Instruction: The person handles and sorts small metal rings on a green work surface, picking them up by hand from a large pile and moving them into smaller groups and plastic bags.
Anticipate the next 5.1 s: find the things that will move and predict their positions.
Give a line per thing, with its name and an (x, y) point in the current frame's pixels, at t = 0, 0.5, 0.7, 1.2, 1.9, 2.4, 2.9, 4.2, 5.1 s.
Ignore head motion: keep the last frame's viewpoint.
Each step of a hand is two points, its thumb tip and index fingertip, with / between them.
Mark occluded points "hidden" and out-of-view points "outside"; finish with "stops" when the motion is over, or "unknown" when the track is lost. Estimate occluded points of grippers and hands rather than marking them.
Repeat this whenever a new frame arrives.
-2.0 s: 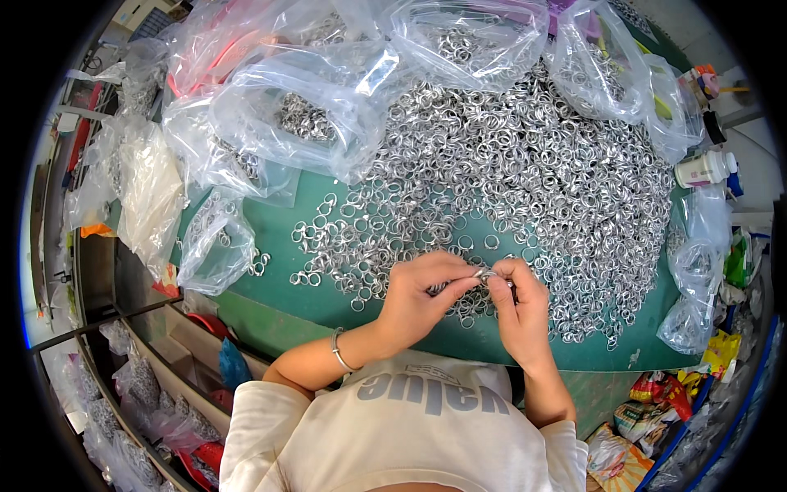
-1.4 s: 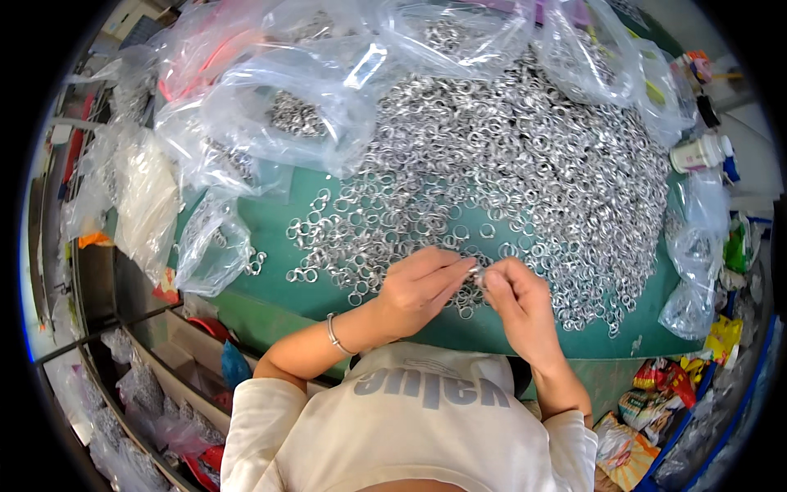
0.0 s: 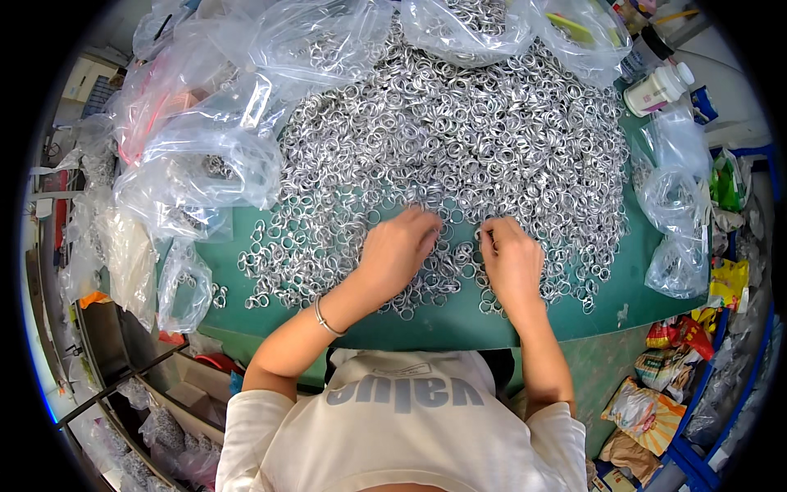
bunch of silver metal rings: hidden (398, 252) (403, 246) hidden hidden hidden hidden hidden (464, 309)
small bunch of silver metal rings: (516, 274) (514, 277) (501, 267) (472, 244) (517, 266) (524, 274) hidden (533, 334) (523, 351)
left hand: (435, 237)/(436, 229) (421, 229)/(429, 227) (404, 221)/(418, 228) (420, 257)/(421, 246) (413, 260)/(414, 247) (397, 254)/(400, 243) (422, 278)/(432, 261) (468, 282)/(477, 271) (496, 322)/(506, 309)
right hand: (487, 232)/(488, 228) (489, 267)/(489, 257) (471, 266)/(473, 256) (478, 248)/(481, 235) (492, 256)/(499, 246) (503, 255)/(508, 249) (525, 276)/(537, 258) (528, 305)/(526, 299) (514, 321)/(508, 315)

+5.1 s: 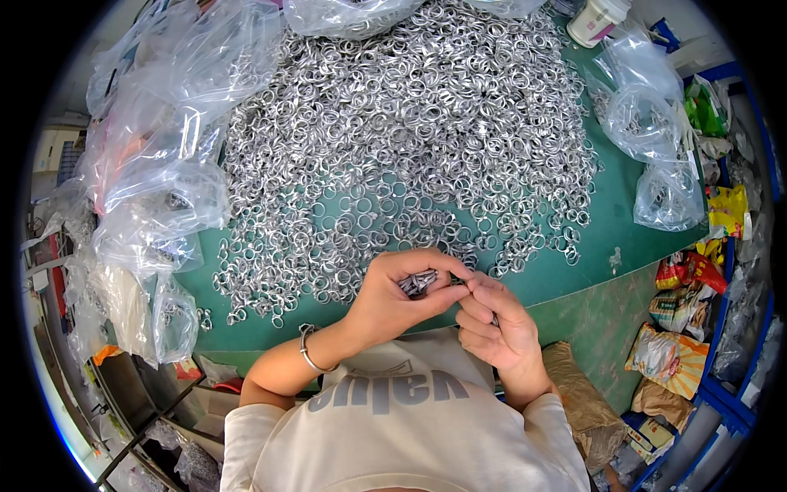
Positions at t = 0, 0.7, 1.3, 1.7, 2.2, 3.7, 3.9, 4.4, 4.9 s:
bunch of silver metal rings: (418, 284) (417, 293) (418, 294) (404, 262) hidden hidden hidden (339, 251) (355, 273)
small bunch of silver metal rings: (494, 320) (481, 328) (483, 328) (501, 301) (514, 248) (505, 238) (507, 252) (501, 261) (386, 301)
left hand: (458, 293)/(465, 277) (453, 301)/(458, 288) (456, 301)/(458, 288) (424, 261)/(426, 242) (418, 247)/(413, 238) (378, 233)/(379, 223) (384, 236)/(386, 225) (361, 243)/(364, 229) (362, 272)/(388, 269)
right hand: (478, 288)/(469, 282) (460, 299)/(456, 286) (464, 297)/(453, 285) (492, 263)/(500, 295) (483, 225)/(491, 232) (484, 218)/(489, 220) (482, 229)/(489, 240) (466, 237)/(461, 235) (371, 290)/(364, 281)

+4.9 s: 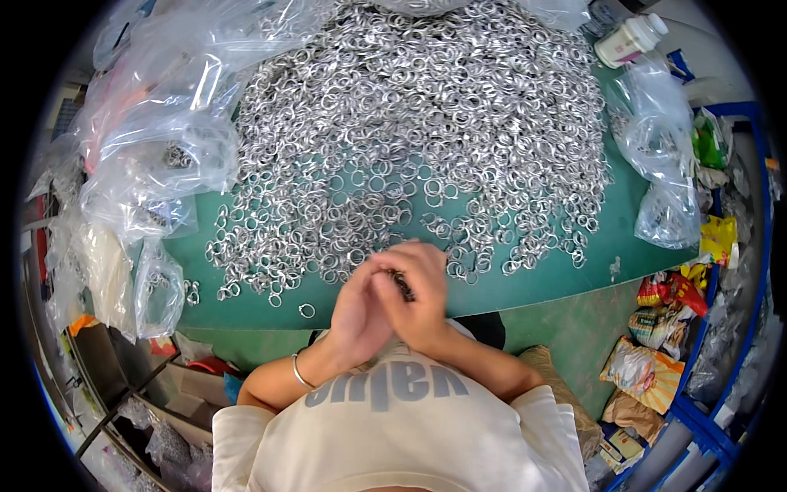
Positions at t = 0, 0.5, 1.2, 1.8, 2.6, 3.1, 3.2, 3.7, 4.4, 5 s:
bunch of silver metal rings: (372, 253) (388, 279) (410, 266) (447, 270) (491, 273) (492, 253) (499, 235) (515, 244) (528, 245) (509, 204)
left hand: (379, 252)/(407, 253) (378, 234)/(401, 250) (398, 219)/(419, 240) (494, 216)/(500, 204) (514, 249)/(515, 262) (512, 242)/(521, 240) (520, 236)/(527, 235) (536, 224)/(541, 238) (553, 234)/(555, 240) (534, 214)/(541, 206)
right hand: (389, 272)/(384, 261) (519, 274)/(528, 269) (442, 275)/(444, 250) (542, 237)/(550, 227) (559, 253)/(563, 245) (560, 243)/(572, 233) (568, 235)/(577, 230) (567, 254)/(563, 253) (550, 216)/(581, 196) (519, 259)/(530, 239)

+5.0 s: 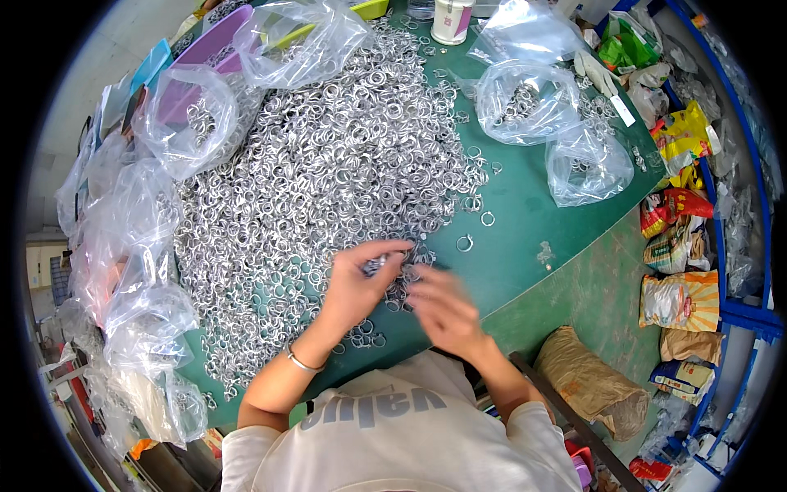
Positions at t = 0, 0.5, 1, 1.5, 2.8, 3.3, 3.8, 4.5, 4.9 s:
small bunch of silver metal rings: hidden hidden (468, 263) (466, 243) hidden (431, 256) (408, 239) hidden hidden
left hand: (404, 259)/(412, 246) (381, 289)/(393, 276) (390, 277)/(404, 259) (402, 254)/(406, 242) (367, 293)/(380, 276) (346, 303)/(353, 282) (341, 288)/(347, 275) (356, 266)/(363, 250) (358, 265)/(356, 256)
right hand: (419, 300)/(416, 281) (448, 233)/(454, 223) (472, 258)/(462, 251) (447, 244)/(449, 244) (417, 267)/(418, 251) (419, 254)/(421, 246) (401, 231)/(402, 228) (379, 248)/(381, 236) (390, 264)/(392, 255)

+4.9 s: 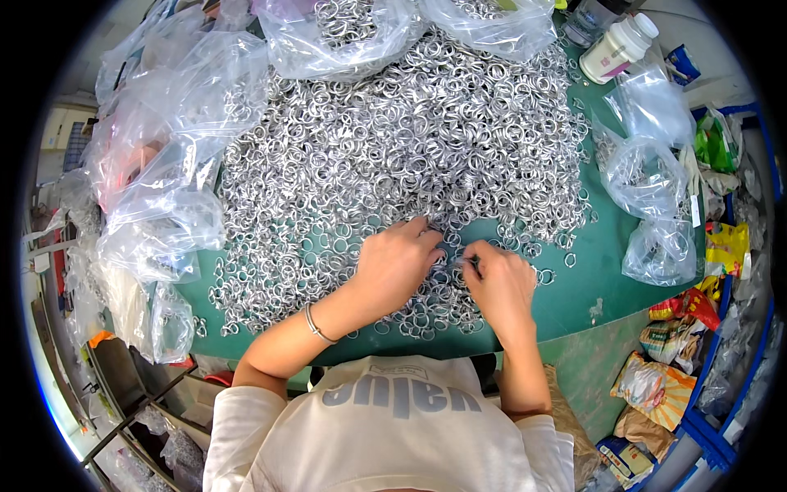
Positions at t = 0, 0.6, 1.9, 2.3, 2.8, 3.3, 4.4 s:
left hand: (438, 252)/(440, 242) (433, 245)/(432, 241) (397, 266)/(394, 261) (419, 230)/(423, 217) (397, 282)/(411, 273) (407, 235)/(403, 224) (392, 219)/(396, 204)
right hand: (469, 263)/(474, 255) (466, 249)/(472, 247) (459, 237)/(446, 224) (488, 244)/(487, 243) (446, 256)/(446, 251) (423, 227)/(433, 220) (428, 234)/(432, 224)

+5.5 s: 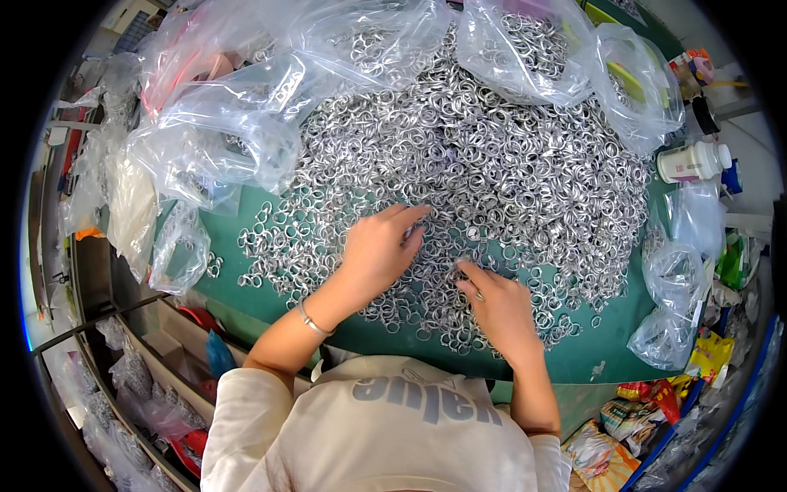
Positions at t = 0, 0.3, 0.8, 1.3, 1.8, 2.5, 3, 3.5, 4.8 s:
bunch of silver metal rings: (407, 234) hidden hidden hidden (388, 243) (352, 266) (353, 267) (349, 250) hidden
small bunch of silver metal rings: hidden (516, 287) hidden hidden hidden (448, 246) (439, 250) (440, 245) hidden
left hand: (419, 231)/(429, 212) (419, 249)/(426, 241) (416, 243)/(428, 230) (413, 246)/(418, 236) (400, 243)/(399, 236) (370, 250)/(380, 252) (378, 245)/(381, 247) (374, 248)/(370, 245) (365, 235)/(382, 222)
right hand: (461, 284)/(461, 267) (484, 288)/(477, 284) (446, 252)/(448, 242) (451, 236)/(454, 223) (459, 235)/(453, 243) (439, 238)/(450, 244) (435, 246)/(438, 240) (433, 243)/(438, 237) (412, 245)/(411, 235)

